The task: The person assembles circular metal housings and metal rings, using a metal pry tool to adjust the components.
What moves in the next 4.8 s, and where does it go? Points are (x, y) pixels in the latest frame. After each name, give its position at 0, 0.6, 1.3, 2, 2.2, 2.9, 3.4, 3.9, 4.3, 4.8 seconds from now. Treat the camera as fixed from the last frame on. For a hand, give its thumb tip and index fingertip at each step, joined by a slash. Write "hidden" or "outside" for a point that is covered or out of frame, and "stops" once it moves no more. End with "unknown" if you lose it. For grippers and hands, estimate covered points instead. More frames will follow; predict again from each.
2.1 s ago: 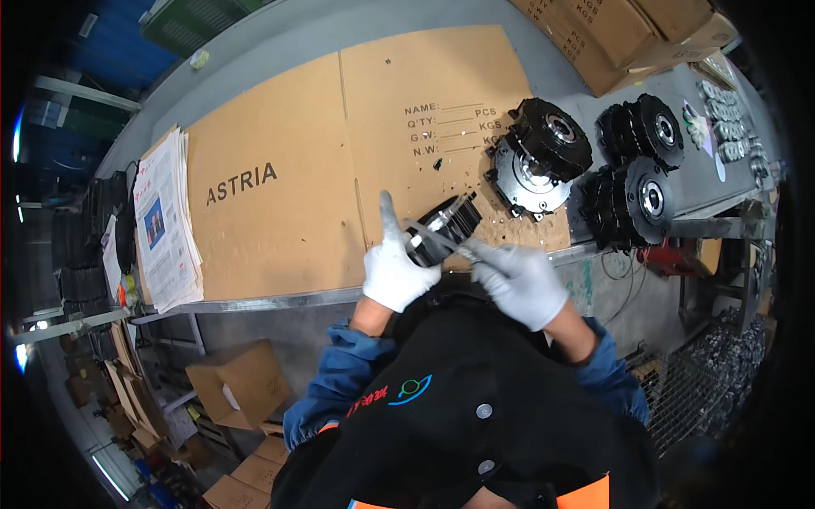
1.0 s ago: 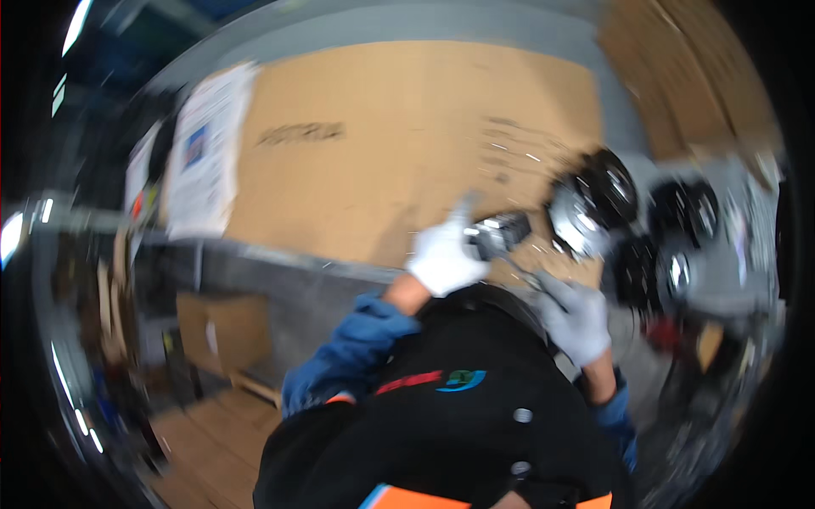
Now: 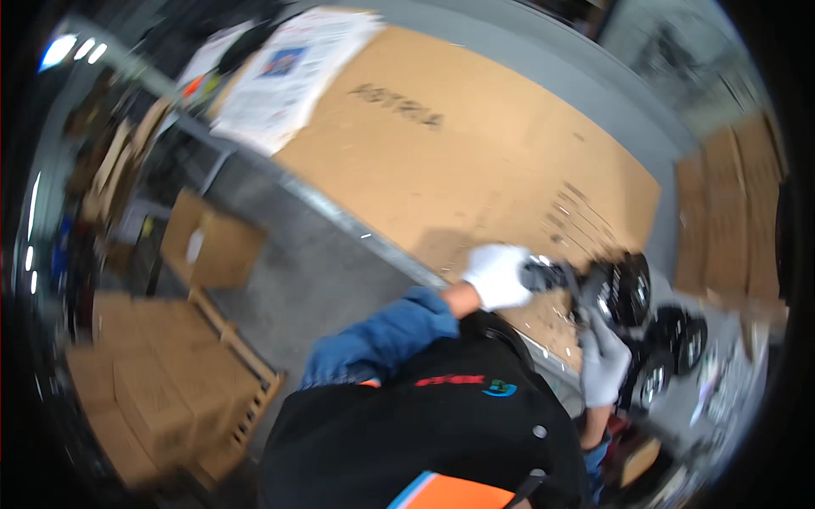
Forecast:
black circular metal housing: (548, 275) (537, 279) (543, 256) (537, 256) (541, 261) (548, 266) (539, 281) (523, 281) (529, 274) (545, 281)
flat metal pry tool: (578, 299) (549, 308) (588, 296) (577, 277) (577, 278) (633, 301) (617, 305) (616, 309) (626, 294) (633, 276)
left hand: (527, 285)/(519, 270) (516, 292)/(509, 267) (536, 262)/(536, 224) (526, 270)/(523, 231) (528, 275)/(530, 240) (520, 261)/(538, 228) (505, 253)/(535, 231) (501, 215)/(526, 225) (492, 217)/(520, 223) (503, 227)/(531, 226)
right hand: (588, 333)/(592, 309) (557, 344)/(565, 323) (583, 334)/(598, 315) (582, 327)/(592, 297) (584, 320)/(590, 296) (608, 311)/(608, 312) (589, 310)/(588, 304) (584, 320)/(586, 309) (603, 316)/(604, 298) (601, 303)/(605, 291)

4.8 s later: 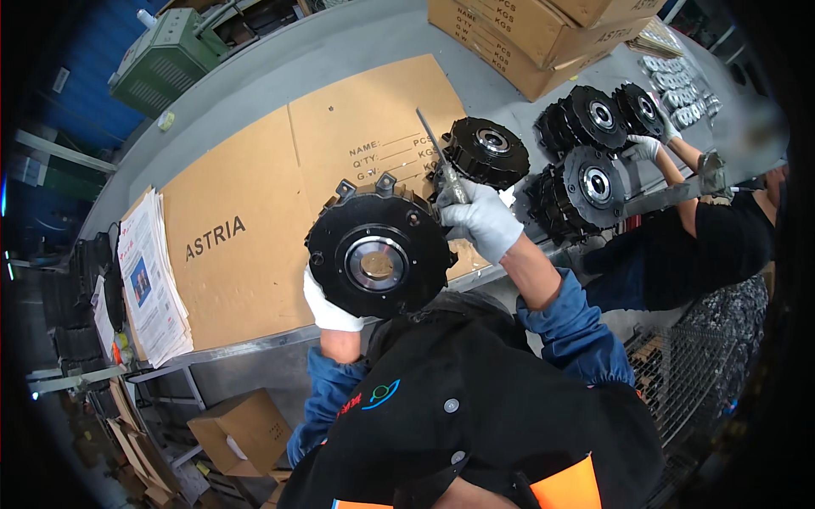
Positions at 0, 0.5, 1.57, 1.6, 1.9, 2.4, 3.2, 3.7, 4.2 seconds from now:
black circular metal housing: (378, 253) (369, 245) (359, 219) (359, 219) (365, 216) (353, 211) (362, 208) (366, 195) (380, 199)
flat metal pry tool: (442, 160) (449, 157) (436, 175) (436, 176) (428, 174) (434, 196) (441, 166) hidden hidden
left hand: (312, 257)/(329, 231) (308, 265)/(319, 241) (336, 246)/(336, 226) (331, 247)/(333, 226) (322, 247)/(334, 221) (337, 245)/(347, 224) (302, 230)/(318, 206) (389, 264)/(348, 216) (374, 281)/(373, 235)
right hand: (440, 212)/(435, 198) (448, 210)/(443, 197) (433, 206)/(433, 206) (433, 206)/(433, 207) (421, 204)/(410, 203) (432, 233)/(429, 233) (426, 189)/(427, 184) (432, 184)/(409, 184) (433, 198)/(402, 193)

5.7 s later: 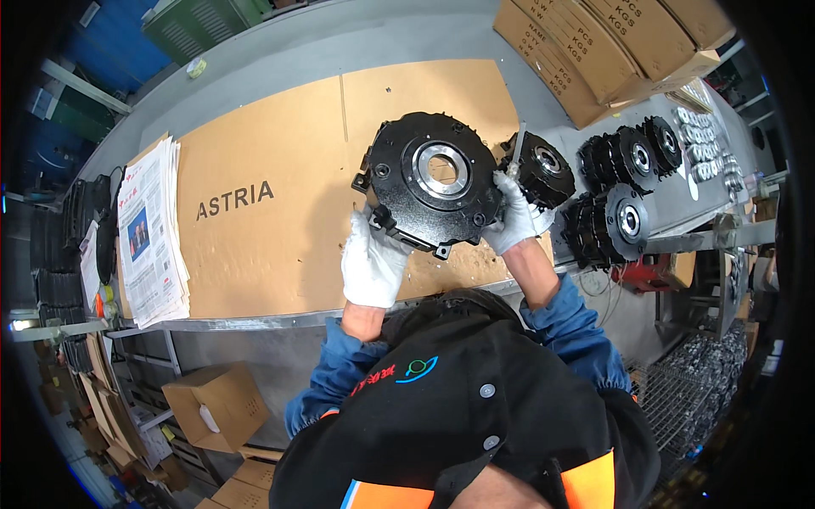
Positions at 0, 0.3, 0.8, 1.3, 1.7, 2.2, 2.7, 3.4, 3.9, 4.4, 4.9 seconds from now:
black circular metal housing: (430, 179) (438, 184) (445, 178) (428, 143) (458, 78) (482, 78) stops
black circular metal housing: (542, 169) (542, 169) (542, 169) (542, 169) (542, 169) (543, 172) (508, 167) (411, 244) (413, 248) (407, 249) (406, 250)
flat metal pry tool: (516, 155) (517, 156) (524, 148) (553, 178) (552, 252) (575, 206) (568, 205) (484, 231) (474, 239) (485, 278) (446, 312)
left hand: (351, 211)/(386, 186) (339, 214)/(390, 192) (390, 234)/(399, 202) (372, 148)/(402, 129) (419, 65)/(434, 72) (526, 153)/(515, 162) (463, 174)/(450, 143) (331, 227)/(370, 226) (354, 233)/(384, 230) (363, 221)/(373, 221) (361, 219)/(372, 218)
right hand: (496, 174)/(492, 174) (504, 179)/(490, 169) (507, 172)/(501, 168) (525, 196)/(521, 191) (528, 258)/(523, 259) (558, 213)/(564, 211) (530, 216)/(540, 196) (457, 252)/(459, 246) (454, 262)/(456, 259) (500, 306)/(503, 285) (464, 328)/(465, 319)

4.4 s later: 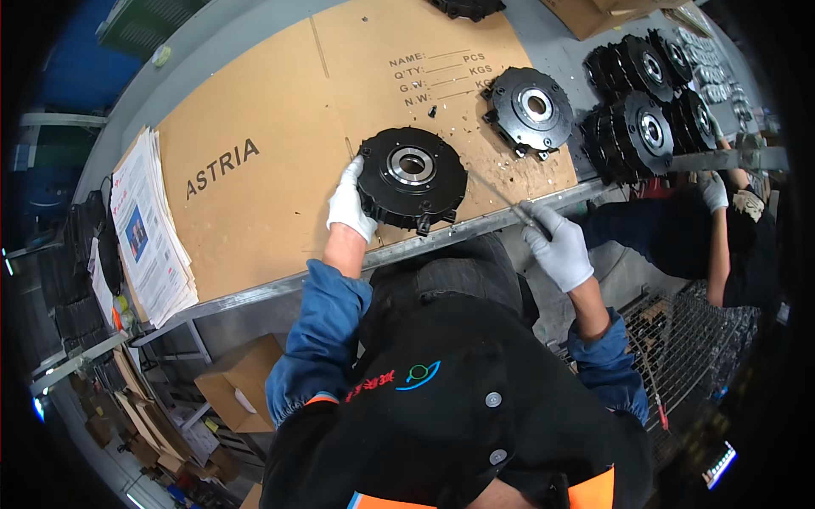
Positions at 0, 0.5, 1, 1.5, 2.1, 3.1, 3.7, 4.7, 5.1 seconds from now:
black circular metal housing: (410, 177) (410, 179) (404, 181) (403, 181) (403, 187) (406, 193) (415, 183) (439, 185) (459, 200)
flat metal pry tool: (504, 200) (465, 244) (485, 231) (467, 228) (476, 183) (447, 146) (433, 113) (479, 210) (465, 179)
left hand: (357, 158)/(369, 156) (355, 157)/(368, 154) (347, 163)/(363, 159) (344, 169)/(364, 162) (349, 177)/(356, 175) (358, 227)/(352, 194) (394, 204)/(374, 165) (427, 221)/(401, 185) (443, 236)/(428, 197)
right hand: (526, 231)/(525, 206) (488, 260)/(488, 249) (510, 243)/(509, 239) (487, 248)/(488, 248) (502, 207)/(498, 205) (436, 181)/(441, 180) (451, 160)/(458, 136) (521, 250)/(504, 218) (501, 237)/(486, 201)

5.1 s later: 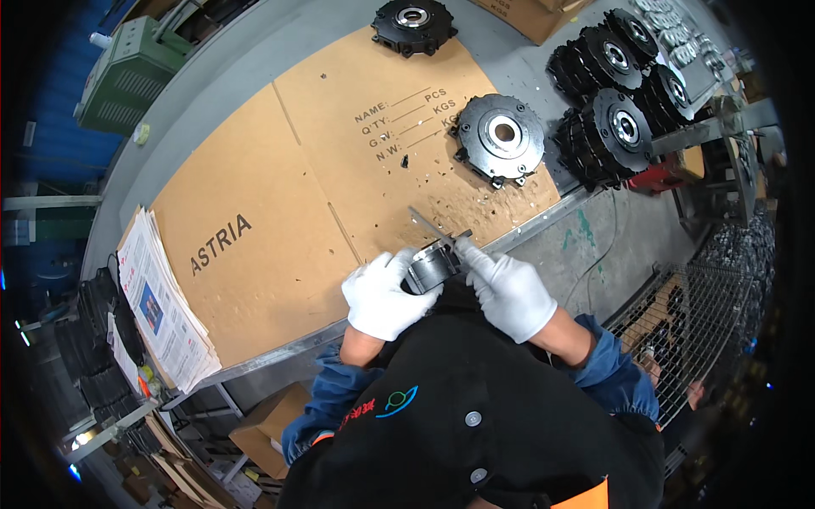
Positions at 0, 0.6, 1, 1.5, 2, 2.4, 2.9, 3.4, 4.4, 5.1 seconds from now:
black circular metal housing: (432, 265) (430, 264) (396, 258) (407, 254) (391, 258) (381, 256) (381, 263) (374, 254) (356, 250) (380, 264)
flat metal pry tool: (439, 233) (448, 252) (469, 241) (441, 217) (461, 202) (436, 229) (464, 197) (427, 234) (454, 160) (371, 188)
left hand: (431, 287)/(409, 255) (429, 290)/(406, 257) (393, 270)/(357, 243) (403, 277)/(377, 249) (384, 281)/(358, 249) (374, 270)/(343, 243) (365, 289)/(342, 254) (354, 285)/(329, 248) (321, 289)/(315, 240) (330, 292)/(329, 243)
right hand: (483, 281)/(463, 250) (486, 288)/(468, 253) (498, 274)/(490, 246) (474, 253)/(468, 230) (487, 230)/(484, 210) (469, 252)/(466, 240) (492, 214)/(484, 199) (478, 259)/(462, 236) (449, 218)/(458, 209) (413, 226)/(403, 224)

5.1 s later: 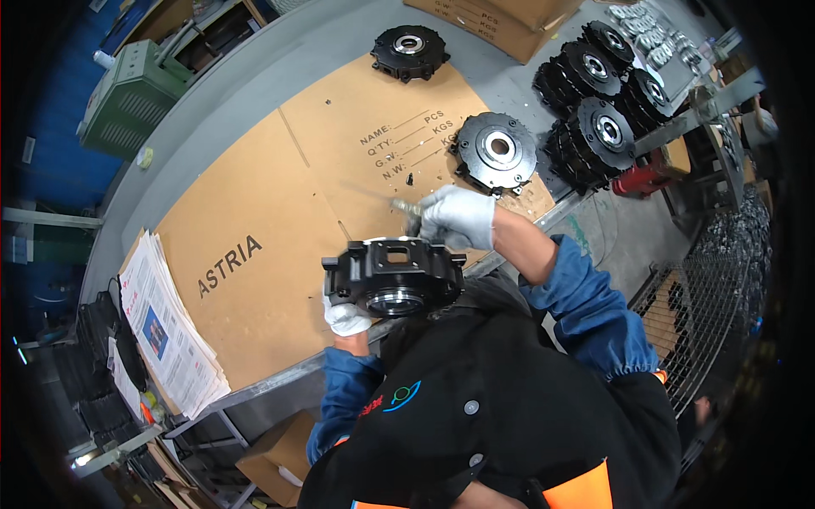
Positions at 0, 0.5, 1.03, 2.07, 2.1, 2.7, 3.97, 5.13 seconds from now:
black circular metal housing: (393, 276) (374, 248) (388, 253) (435, 189) (436, 184) (451, 158) (461, 192) (430, 238)
flat metal pry tool: (386, 200) (422, 160) (448, 146) (486, 119) (487, 119) (502, 125) hidden (478, 104)
left hand: (346, 305)/(342, 259) (328, 276)/(341, 248) (341, 276)/(357, 252) (359, 259)/(395, 213) (365, 262)/(396, 215) (494, 236)/(447, 205) (417, 254)/(408, 232) (374, 247)/(368, 232)
right hand: (427, 233)/(417, 232) (437, 218)/(432, 209) (445, 194)/(443, 190) (470, 142)/(458, 146) (471, 140)/(459, 143) (491, 135)/(474, 134) (496, 145)/(472, 143) (467, 169)/(461, 152)

